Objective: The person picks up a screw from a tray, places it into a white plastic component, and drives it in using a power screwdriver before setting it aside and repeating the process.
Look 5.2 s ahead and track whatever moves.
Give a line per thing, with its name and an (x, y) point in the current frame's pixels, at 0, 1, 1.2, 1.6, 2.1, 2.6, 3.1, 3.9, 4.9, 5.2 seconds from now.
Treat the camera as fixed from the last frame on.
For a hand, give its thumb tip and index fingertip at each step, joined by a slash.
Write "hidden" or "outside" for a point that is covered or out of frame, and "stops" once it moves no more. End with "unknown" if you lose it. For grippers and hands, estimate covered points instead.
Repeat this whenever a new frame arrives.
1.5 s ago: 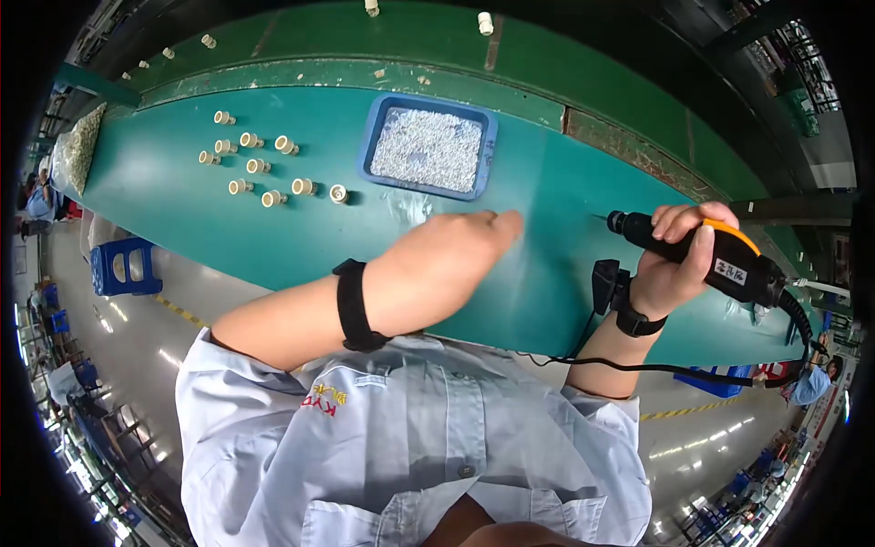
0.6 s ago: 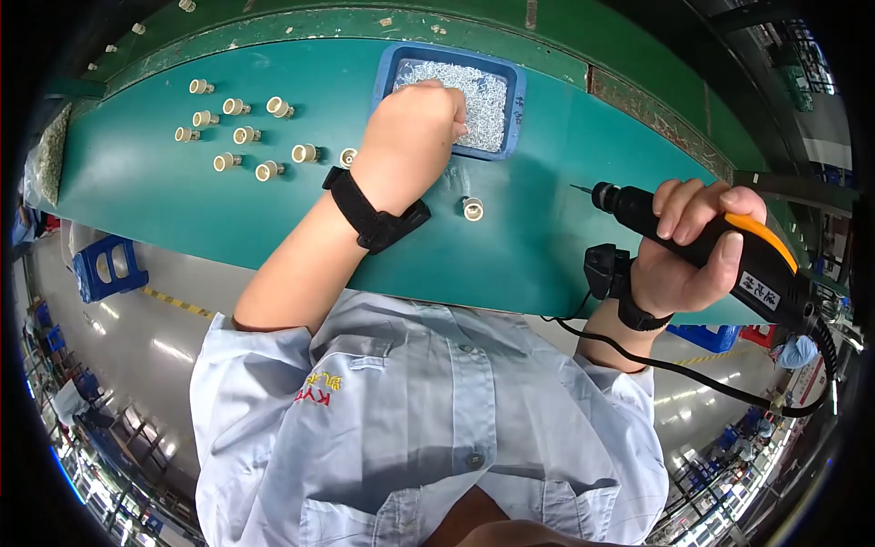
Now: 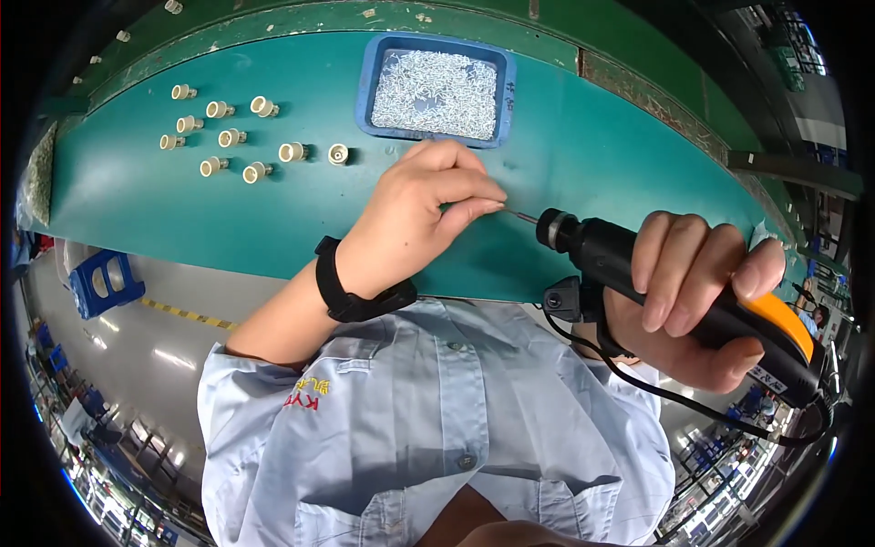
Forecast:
black and orange power screwdriver: (686, 291) (627, 256) (615, 239) (590, 228) (688, 272) (693, 268) (660, 297) (640, 280) (612, 242) (613, 229)
left hand: (491, 208)/(496, 197) (489, 214)/(486, 188) (489, 212)/(487, 190) (488, 215)/(488, 193) (495, 172)/(500, 139) (472, 108)/(470, 98) (477, 223)/(477, 209) (490, 213)/(485, 191) stops
right hand: (754, 374)/(757, 271) (635, 285)/(622, 195) (613, 242)/(594, 169) (567, 226)/(566, 179) (749, 356)/(752, 256) (727, 314)/(717, 232) (706, 373)/(713, 292) (682, 327)/(662, 239) (607, 254)/(593, 193) (594, 230)/(579, 174)

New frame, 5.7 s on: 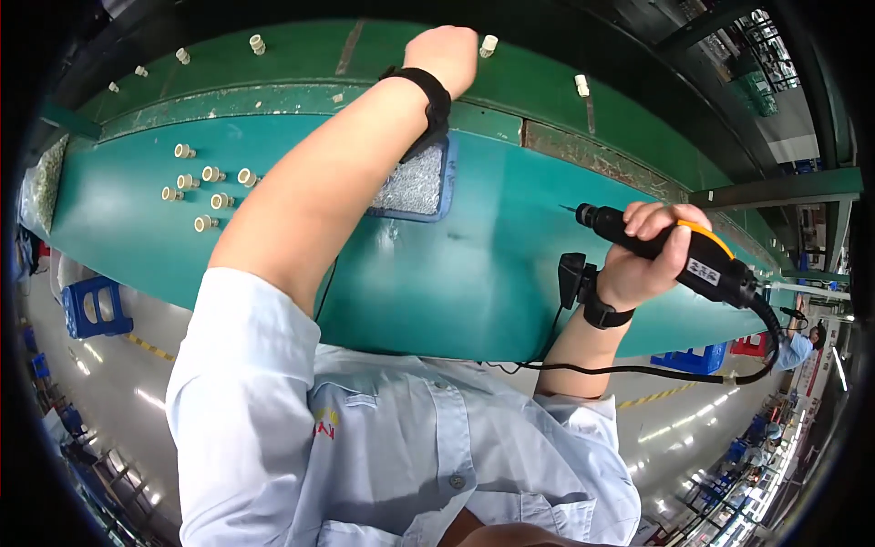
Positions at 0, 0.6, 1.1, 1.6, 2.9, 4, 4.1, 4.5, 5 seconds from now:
black and orange power screwdriver: (673, 249) (665, 251) (649, 266) (628, 292) (562, 349) (520, 308) (520, 304) (524, 308) (594, 314)
white plastic component: (487, 167) (548, 67) stops
white plastic component: (488, 45) (550, 64) (423, 269) (430, 269) hidden (452, 268) (455, 268) (450, 269) (442, 264)
left hand: (463, 58)/(458, 50) (550, 77)/(548, 62) (420, 280)/(432, 262) (419, 186)/(418, 174) (445, 296)/(439, 284) (448, 276)/(456, 263) (449, 276)/(458, 263) (451, 281)/(456, 262) (425, 181)/(420, 175)
right hand: (685, 241)/(680, 209) (665, 229)/(663, 207) (682, 262)/(664, 220) (664, 296)/(644, 246) (612, 417)/(594, 336) (516, 319)/(517, 262) (513, 312)/(515, 262) (526, 317)/(531, 259) (637, 365)/(628, 287)

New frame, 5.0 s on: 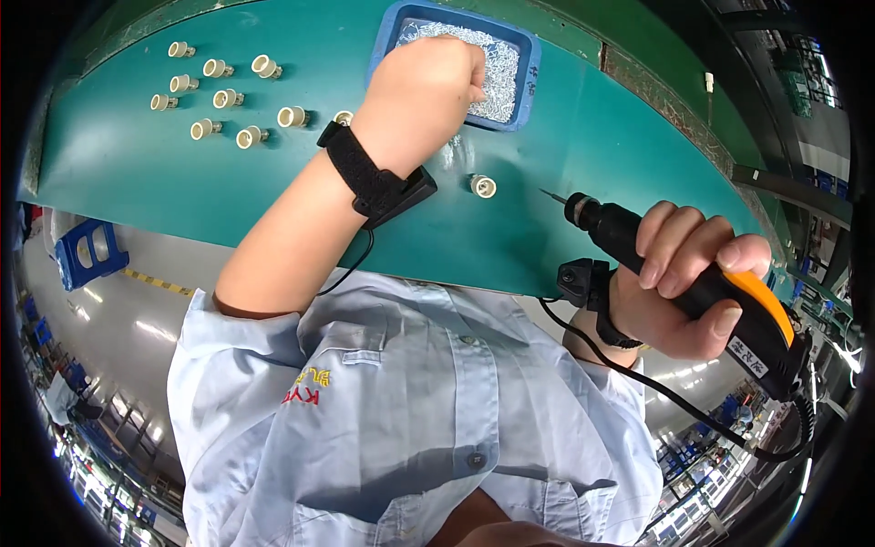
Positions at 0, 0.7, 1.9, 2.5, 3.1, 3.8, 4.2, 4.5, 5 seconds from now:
black and orange power screwdriver: (697, 276) (680, 315) (650, 257) (640, 244) (732, 256) (711, 252) (719, 265) (716, 270) (704, 279)
white plastic component: (483, 186) (483, 186) (489, 192) (480, 190) outside outside stops
white plastic component: hidden hidden hidden hidden outside (481, 73) (485, 200) (462, 192) (469, 203)
left hand: (476, 87)/(471, 79) (490, 211)/(493, 197) (483, 206)/(497, 183) (484, 205)/(494, 186) outside outside (474, 204)/(479, 197) (461, 203)/(469, 186) (468, 114)/(465, 98)
right hand: (735, 346)/(737, 254) (718, 407)/(741, 315) (659, 258)/(626, 187) (610, 267)/(617, 196) (753, 275)/(748, 223) (729, 228)/(722, 201) (734, 245)/(726, 209) (735, 268)/(725, 211) (723, 269)/(713, 226)

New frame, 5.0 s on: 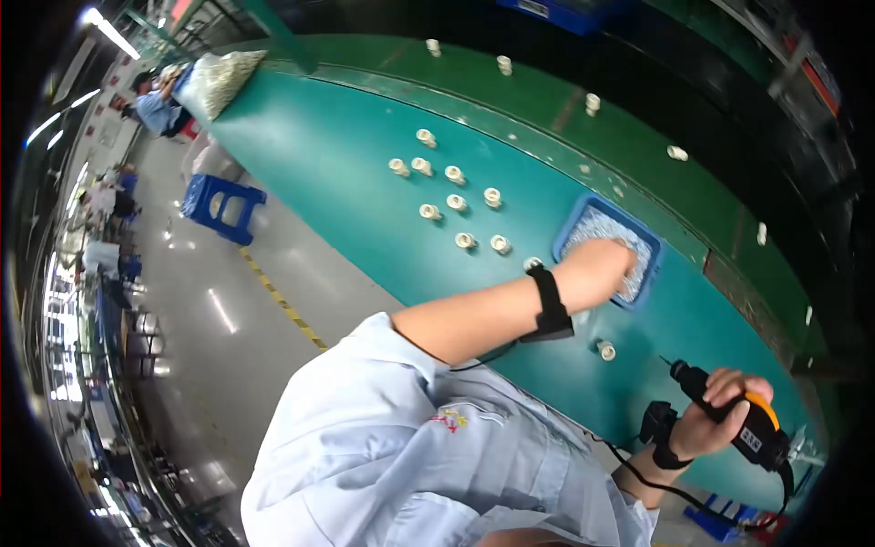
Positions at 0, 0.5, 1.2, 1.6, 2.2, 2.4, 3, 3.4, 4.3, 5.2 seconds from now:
black and orange power screwdriver: (734, 414) (732, 413) (733, 411) (726, 406) (732, 397) (727, 395) (729, 402) (717, 425) (698, 411) (689, 372)
left hand: (621, 288)/(622, 276) (624, 268)/(626, 266) (616, 258)/(615, 253) (622, 270)/(619, 268) (620, 261)/(620, 258) (615, 267)/(613, 263) (626, 282)/(632, 277) (609, 353)/(617, 344) (602, 367)/(614, 348) (605, 357)/(612, 347)
right hand: (746, 407)/(747, 382) (729, 406)/(747, 373) (727, 405)/(750, 372) (719, 402)/(742, 368) (729, 393)/(752, 358) (723, 394)/(747, 357) (729, 404)/(760, 366) (737, 466)/(759, 412) (702, 428)/(721, 381) (681, 354)/(686, 337)

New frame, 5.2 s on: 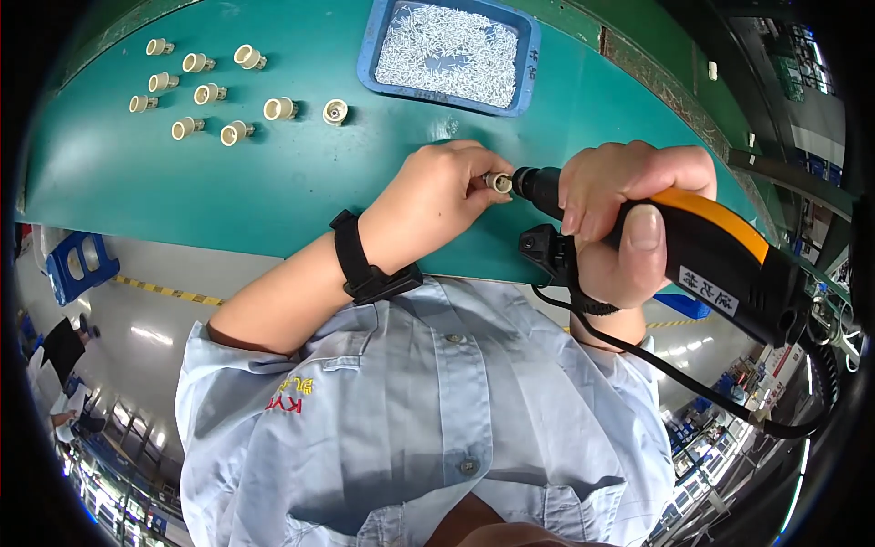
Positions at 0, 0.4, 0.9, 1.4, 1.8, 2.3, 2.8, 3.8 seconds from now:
black and orange power screwdriver: (667, 242) (706, 294) (711, 282) (706, 307) (689, 307) (680, 271) (666, 257) (753, 214)
white plastic component: (500, 182) (501, 177) (501, 177) (501, 177) (501, 177) (496, 178) (495, 180) outside
left hand: (498, 193)/(503, 176) (507, 177)/(512, 154) (473, 49)/(474, 45) (503, 189)/(505, 177) (496, 213)/(497, 198) (498, 199)/(504, 171) (493, 195)/(504, 171) outside
right hand: (651, 214)/(639, 168) (744, 362)/(765, 278) (736, 326)/(749, 254) (745, 381)/(768, 316) (724, 376)/(742, 299) (693, 286)/(696, 212) (664, 242)/(654, 188) (766, 197)/(768, 183)

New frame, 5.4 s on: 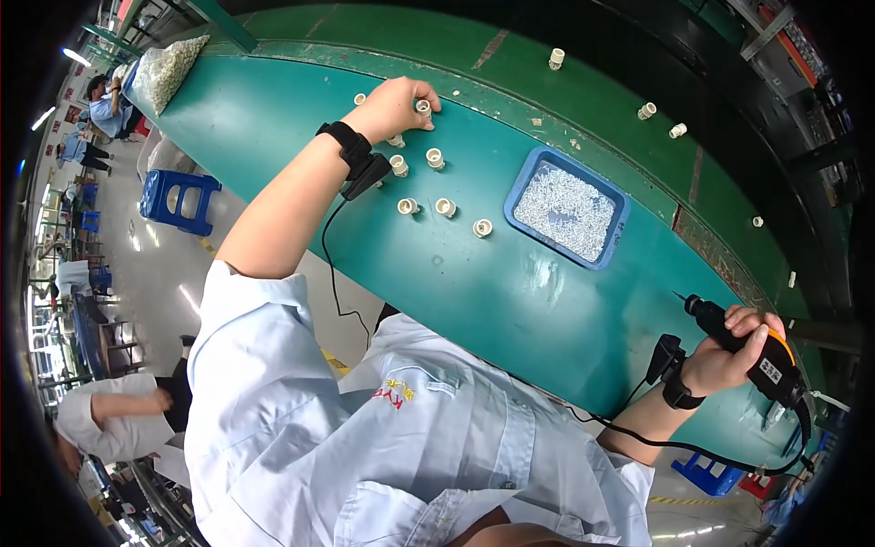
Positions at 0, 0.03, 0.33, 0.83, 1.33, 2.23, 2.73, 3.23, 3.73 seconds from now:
black and orange power screwdriver: (752, 349) (752, 350) (752, 350) (755, 351) (752, 353) (749, 353) (750, 347) (751, 331) (717, 338)
white plastic component: (647, 111) (647, 111) (647, 111) (647, 111) (612, 80) (518, 19) (319, 117) (322, 114) (338, 145)
left hand: (430, 127)/(437, 109) (430, 128)/(437, 108) (429, 129)/(435, 107) (430, 110)/(428, 79) (663, 126)/(668, 104) (508, 26)/(483, 23) (330, 123)/(325, 115) (337, 121)/(332, 108) (336, 113)/(314, 77)
right hand: (764, 331)/(768, 313) (764, 331)/(768, 313) (763, 333)/(766, 316) (763, 333)/(768, 314) (759, 335)/(765, 322) (757, 335)/(762, 321) (761, 326)/(763, 312) (763, 311)/(764, 297) (762, 302)/(756, 299)

